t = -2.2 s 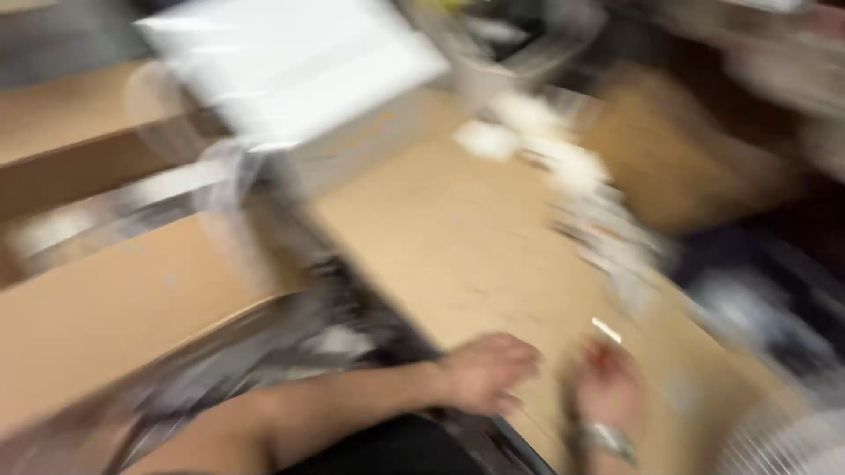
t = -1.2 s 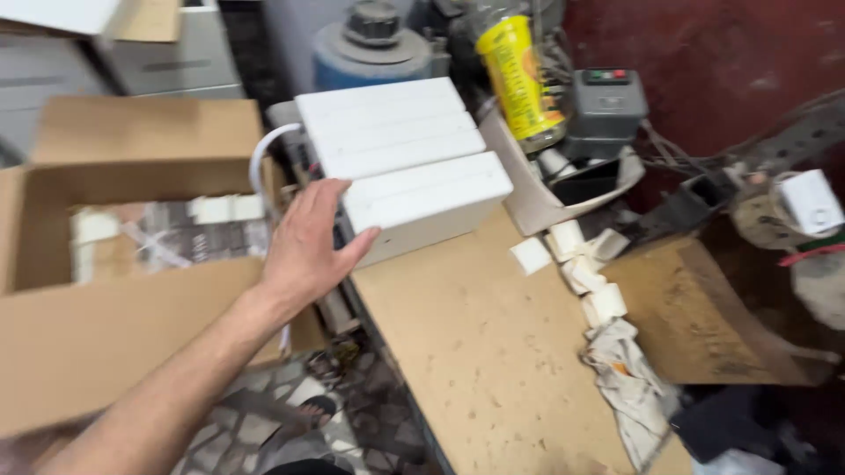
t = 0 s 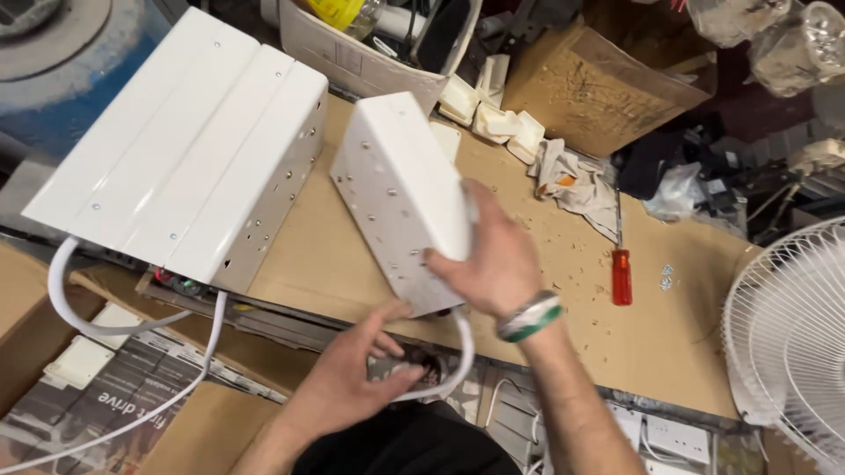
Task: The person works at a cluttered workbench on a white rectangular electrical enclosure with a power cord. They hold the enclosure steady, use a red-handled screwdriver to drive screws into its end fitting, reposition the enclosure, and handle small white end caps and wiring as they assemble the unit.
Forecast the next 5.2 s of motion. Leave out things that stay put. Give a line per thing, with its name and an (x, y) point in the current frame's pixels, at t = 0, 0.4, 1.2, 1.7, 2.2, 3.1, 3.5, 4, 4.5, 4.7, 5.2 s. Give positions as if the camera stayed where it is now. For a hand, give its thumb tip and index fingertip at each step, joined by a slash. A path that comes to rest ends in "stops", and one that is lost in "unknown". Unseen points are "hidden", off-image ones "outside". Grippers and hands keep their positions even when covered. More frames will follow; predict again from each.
white rectangular enclosure with power cord: (403, 201) (555, 224) (580, 177) (580, 177) (603, 177) (545, 207) (566, 238) (645, 188) (734, 248) stops
red-handled screwdriver: (619, 253) (619, 253) (619, 253) (619, 253) (619, 253) (619, 253) (619, 253) (619, 253) (619, 253) (619, 253) (529, 249)
small white square end cap: (446, 140) (446, 140) (446, 140) (446, 140) (446, 140) (446, 140) (415, 116) (382, 163) (414, 324) (436, 371) (527, 354)
left hand: (412, 377)/(403, 300) (355, 387)/(361, 383) (549, 387)/(535, 381) (606, 400)/(581, 366) (609, 229)/(577, 134) (484, 240)/(475, 242) (448, 133)/(454, 123) (448, 168)/(445, 117) (490, 343)/(482, 288) (505, 390)/(502, 327) (618, 389)/(616, 327)
right hand: (432, 260)/(472, 181) (574, 277)/(621, 235) (646, 325)/(693, 276) (626, 316)/(654, 260) (599, 318)/(636, 253) (604, 263)/(610, 226) (563, 326)/(622, 282) (593, 288)/(666, 237) (630, 337)/(661, 266) (659, 305)/(687, 272) (615, 308)/(619, 285)

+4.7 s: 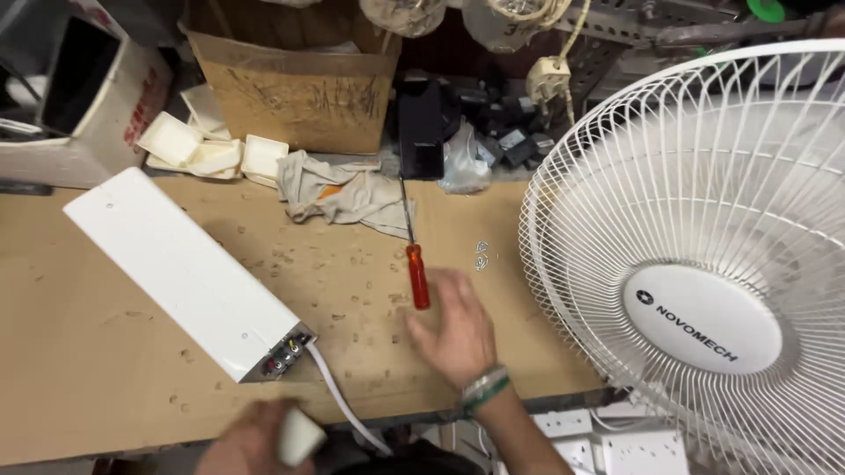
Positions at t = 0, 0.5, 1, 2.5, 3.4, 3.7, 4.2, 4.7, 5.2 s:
red-handled screwdriver: (412, 245) (394, 281) (444, 374) (446, 344) (455, 363) (457, 361) (457, 362) (457, 362) (480, 370)
small white square end cap: (300, 437) (369, 404) hidden (327, 284) stops
small silver screw: hidden hidden hidden hidden (397, 263) (401, 262) (400, 265) (405, 264) (430, 273)
left hand: (300, 451)/(290, 382) (380, 419)/(362, 352) (361, 303)/(343, 254) (448, 242)/(439, 236) (386, 264)/(396, 253) (387, 264)/(399, 253) (389, 264)/(400, 254) (394, 263)/(401, 254) (419, 274)/(426, 257)
right hand: (400, 313)/(426, 268) (400, 323)/(409, 295) (492, 411)/(465, 401) (474, 393)/(452, 385) (498, 461)/(475, 412) (498, 455)/(477, 407) (497, 454)/(476, 406) (490, 438)/(469, 409) (512, 397)/(480, 423)

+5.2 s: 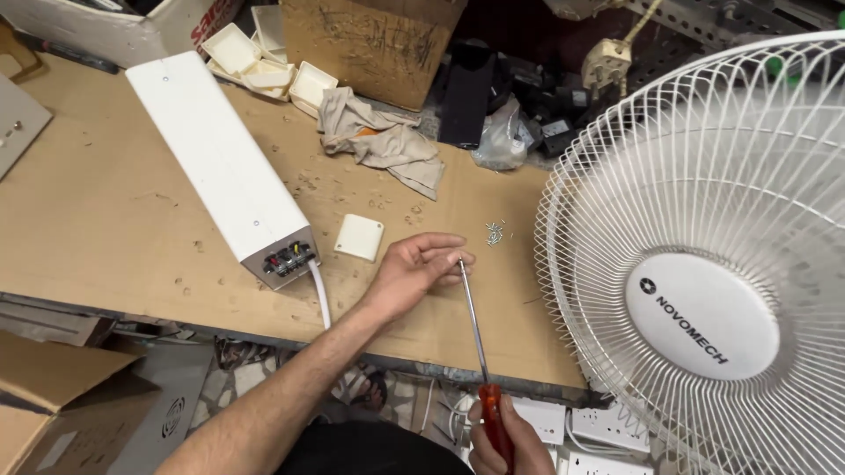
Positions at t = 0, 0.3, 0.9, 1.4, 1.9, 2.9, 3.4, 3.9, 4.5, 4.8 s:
red-handled screwdriver: (483, 367) (481, 361) (467, 360) (459, 372) (435, 387) (391, 371) (394, 367) (374, 353) (377, 350) (381, 349)
small white square end cap: (359, 237) (371, 252) (396, 281) (365, 276) (343, 285) (276, 294) (281, 279) (276, 259) stops
small silver screw: (461, 259) (461, 251) (440, 251) (422, 255) (383, 276) (335, 269) hidden hidden hidden hidden
left hand: (451, 256)/(459, 243) (361, 239)/(375, 202) (390, 300)/(394, 274) (366, 287)/(356, 252) (341, 298)/(325, 259) (291, 312)/(294, 278) (285, 279)/(292, 261) (285, 262)/(302, 257) (291, 259)/(305, 261) (289, 259)/(303, 266)
right hand: (510, 400)/(473, 418) (506, 392)/(467, 407) (489, 392)/(455, 404) (480, 404)/(450, 421) (460, 419)/(433, 437) (404, 405)/(389, 409) (402, 402)/(389, 405) (390, 386)/(368, 394) (391, 381)/(370, 389) (387, 389)/(386, 376)

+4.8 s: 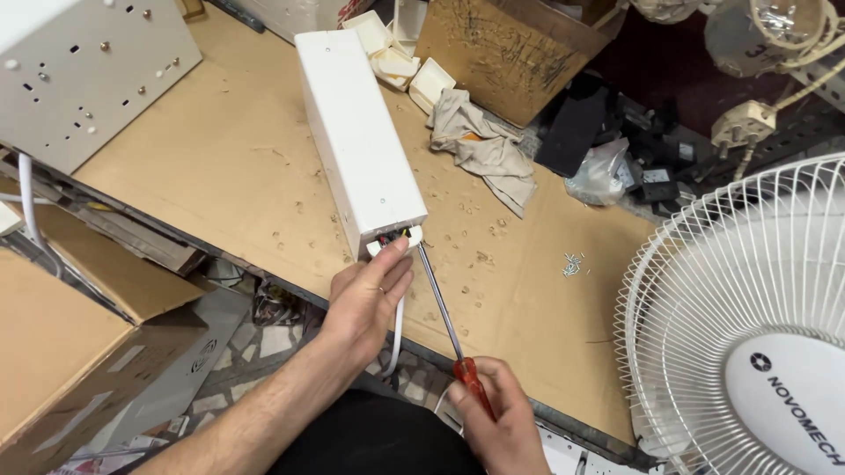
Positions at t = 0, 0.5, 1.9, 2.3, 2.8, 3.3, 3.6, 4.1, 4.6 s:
red-handled screwdriver: (457, 347) (467, 338) (472, 343) (471, 354) (470, 371) (521, 366) (516, 310) (498, 305) (492, 367)
small white square end cap: (395, 241) (395, 246) (405, 255) (406, 259) (409, 264) (415, 264) (453, 302) (441, 318) (404, 267)
small silver screw: hidden hidden hidden hidden (445, 280) (536, 275) (574, 190) (487, 191) (460, 260)
left hand: (399, 247)/(393, 255) (308, 113)/(274, 86) (393, 263)/(406, 254) (394, 264)/(400, 262) (403, 266)/(401, 266) (400, 266)/(410, 271) (412, 288)/(453, 305) (430, 340)/(439, 281) (400, 289)/(399, 274)
right hand: (460, 386)/(458, 374) (481, 379)/(485, 370) (482, 379)/(499, 363) (488, 381)/(481, 367) (457, 408)/(472, 391) (473, 410)/(482, 406) (459, 338)/(471, 307) (465, 344)/(474, 328) (491, 419)/(507, 374)

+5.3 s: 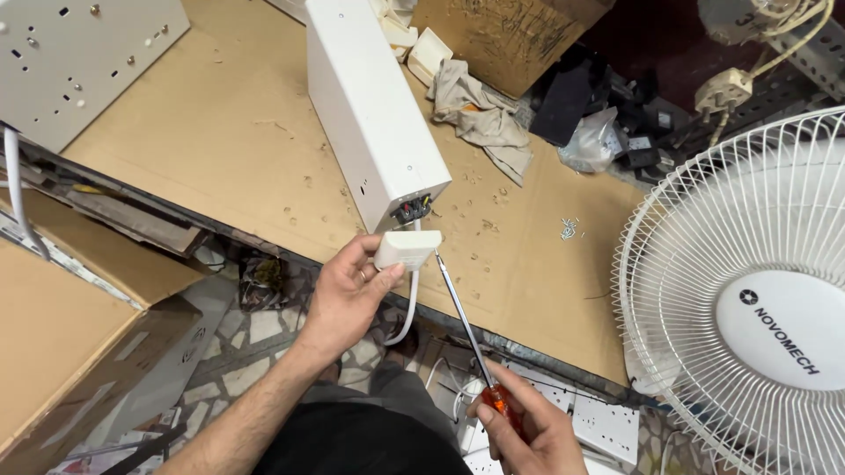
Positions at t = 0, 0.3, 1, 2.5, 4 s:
white rectangular enclosure with power cord: (374, 108) (374, 108) (374, 108) (374, 108) (399, 134)
red-handled screwdriver: (479, 359) (484, 358) (483, 356) (474, 310) (499, 320)
small white square end cap: (408, 249) (413, 251) (420, 255) (410, 216) (441, 229)
left hand: (397, 270)/(395, 249) (401, 275)/(402, 248) (416, 277)/(418, 247) (416, 223)/(411, 218) (441, 52)/(411, 25)
right hand: (484, 412)/(486, 362) (490, 409)/(490, 363) (484, 396)/(485, 361) (484, 350)/(487, 326) (530, 347)/(502, 350)

